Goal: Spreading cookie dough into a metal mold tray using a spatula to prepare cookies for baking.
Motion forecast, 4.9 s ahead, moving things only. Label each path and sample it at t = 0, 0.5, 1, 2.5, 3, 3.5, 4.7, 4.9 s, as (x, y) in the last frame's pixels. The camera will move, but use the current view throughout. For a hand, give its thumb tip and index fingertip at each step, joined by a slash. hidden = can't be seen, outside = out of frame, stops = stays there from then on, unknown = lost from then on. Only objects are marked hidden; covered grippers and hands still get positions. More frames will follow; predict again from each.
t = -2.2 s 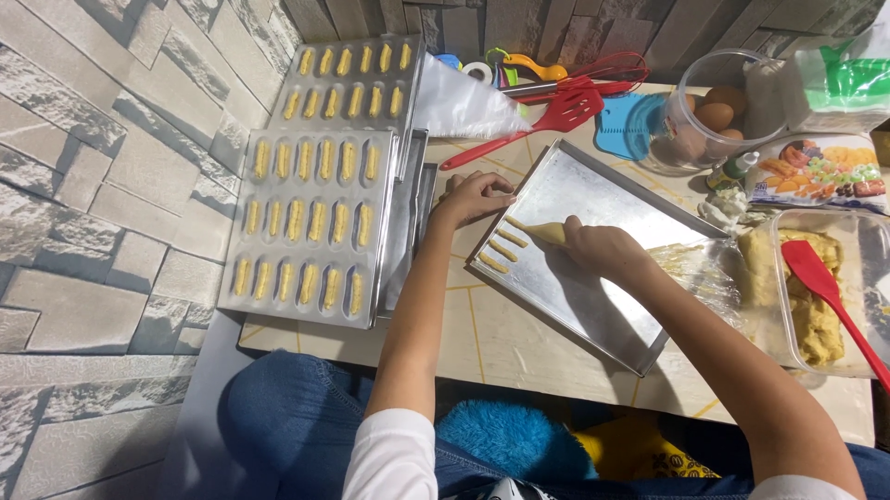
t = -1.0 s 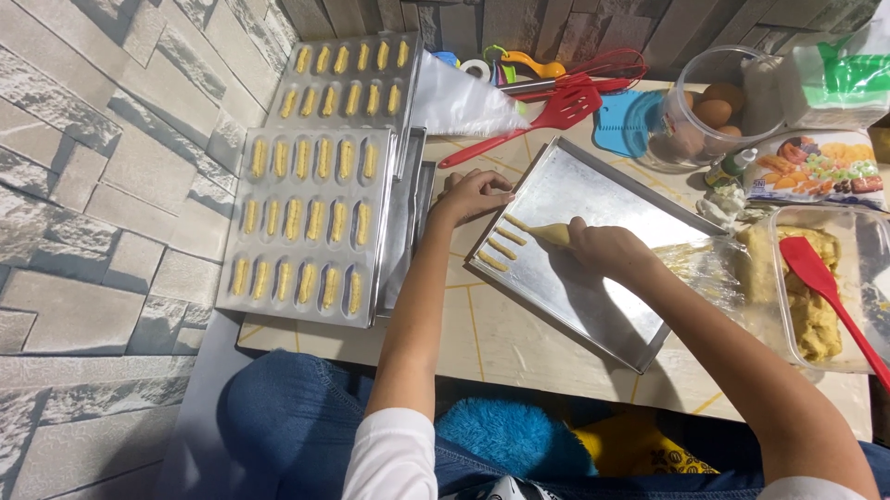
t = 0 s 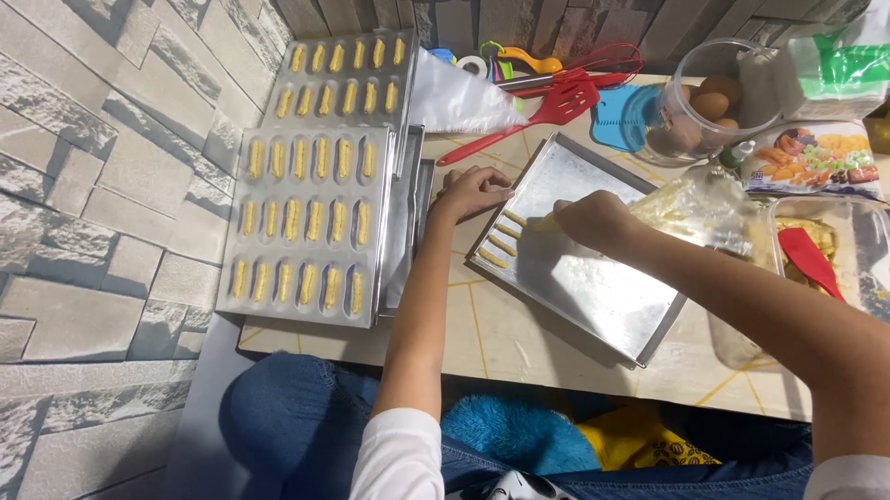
clear piping bag of yellow dough: (642, 217) (640, 213) (619, 215) (603, 222) (604, 222) (604, 222) (611, 226) (611, 226)
right hand: (596, 223)/(580, 218) (600, 215)/(576, 216) (610, 219)/(610, 201) (559, 207)/(565, 210) (559, 210)/(565, 212) (561, 210)/(566, 213) (566, 214)/(574, 217) (572, 220)/(577, 217)

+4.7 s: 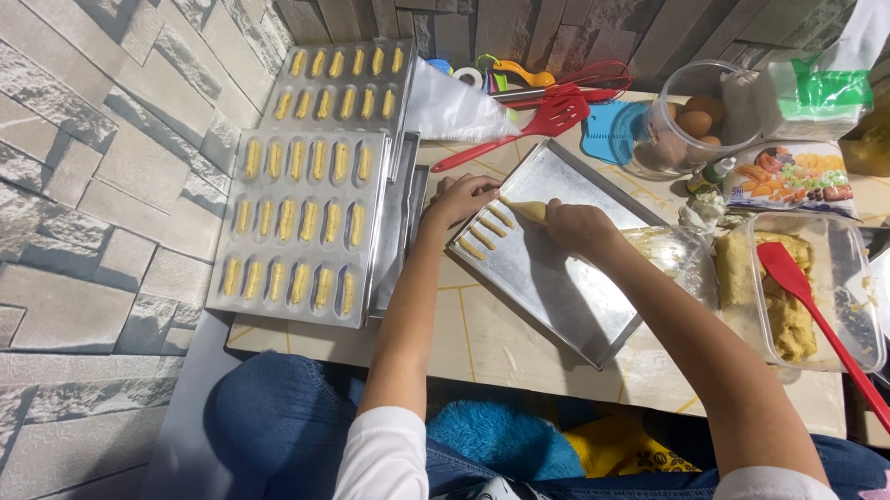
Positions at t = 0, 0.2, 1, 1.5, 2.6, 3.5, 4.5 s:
clear piping bag of yellow dough: (599, 233) (600, 234) (607, 238) (612, 242) (615, 236) (624, 204) (615, 221)
right hand: (556, 220)/(564, 224) (562, 227)/(567, 225) (570, 229)/(571, 228) (575, 228)/(578, 234) (582, 227)/(574, 223) (599, 205)/(571, 204) (584, 212)/(589, 213)

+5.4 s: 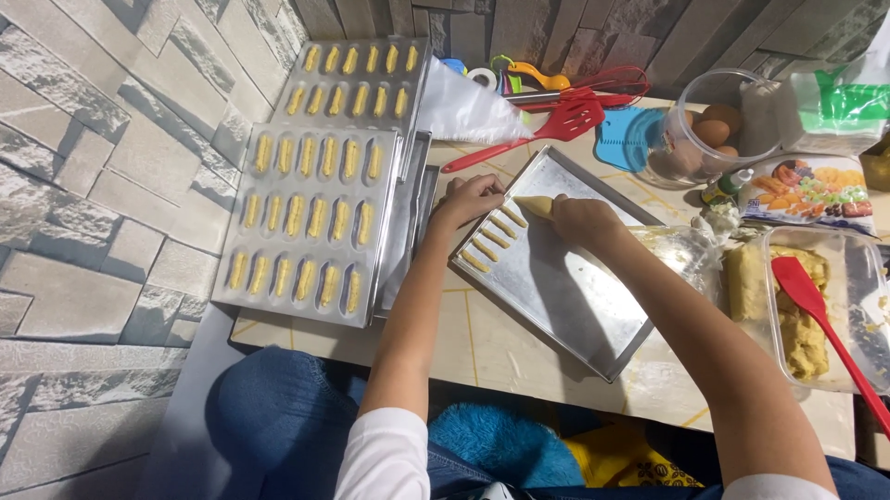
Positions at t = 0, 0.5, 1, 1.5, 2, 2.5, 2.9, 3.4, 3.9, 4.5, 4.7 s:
clear piping bag of yellow dough: (608, 231) (607, 230) (608, 230) (610, 231) (613, 231) (614, 232) (617, 234) (623, 238) (626, 239) (626, 232) (631, 227)
right hand: (568, 214)/(570, 214) (572, 215)/(569, 207) (569, 215)/(571, 213) (574, 215)/(577, 219) (572, 217)/(577, 224) (577, 218)/(580, 226) (581, 221)/(583, 228) (587, 223)/(588, 232) (587, 225)/(589, 234) (591, 226)/(594, 234) (594, 222)/(597, 229)

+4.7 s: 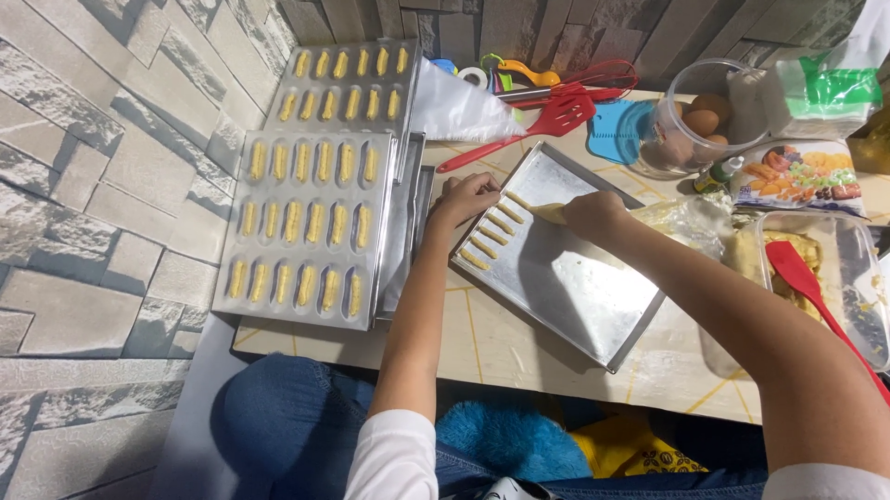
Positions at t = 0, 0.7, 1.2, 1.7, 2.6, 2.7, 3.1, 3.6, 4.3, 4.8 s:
clear piping bag of yellow dough: (623, 219) (632, 198) (633, 216) (618, 213) (604, 215) (605, 214) (606, 212) (605, 212) (609, 214) (612, 217)
right hand: (586, 216)/(590, 223) (597, 217)/(585, 207) (589, 211)/(598, 201) (576, 207)/(588, 199) (564, 201)/(572, 197) (565, 199)/(573, 197) (568, 196)/(572, 196) (567, 201)/(572, 199) (573, 202)/(576, 200) (581, 209)/(580, 206)

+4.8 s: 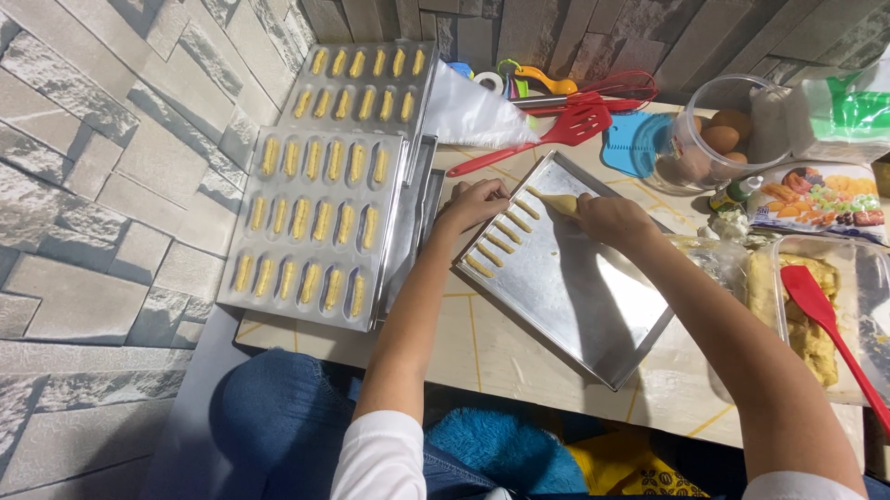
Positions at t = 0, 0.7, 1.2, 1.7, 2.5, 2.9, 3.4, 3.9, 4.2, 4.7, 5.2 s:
clear piping bag of yellow dough: (626, 231) (632, 233) (638, 233) (639, 229) (655, 198) (664, 198) (651, 219) (642, 224) (627, 216) stops
right hand: (595, 220)/(594, 217) (604, 219)/(599, 218) (610, 220)/(602, 218) (614, 216)/(601, 209) (621, 199)/(602, 189) (636, 190)/(607, 182) (631, 198)/(603, 190) (617, 211)/(603, 204) (604, 204)/(598, 206) (592, 202)/(593, 203) (591, 200)/(593, 202)

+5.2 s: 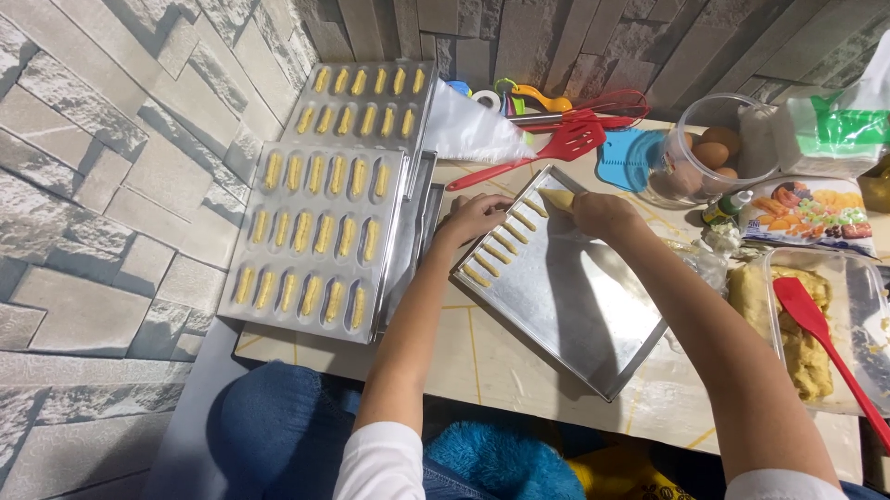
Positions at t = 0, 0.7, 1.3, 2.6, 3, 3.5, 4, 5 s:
clear piping bag of yellow dough: (617, 226) (622, 224) (625, 225) (630, 228) (635, 227) (639, 226) (658, 211) (644, 224)
right hand: (588, 211)/(589, 212) (596, 210)/(595, 216) (594, 210)/(591, 216) (601, 215)/(599, 221) (610, 214)/(606, 220) (611, 214)/(607, 218) (619, 200)/(617, 211) (609, 206)/(612, 192)

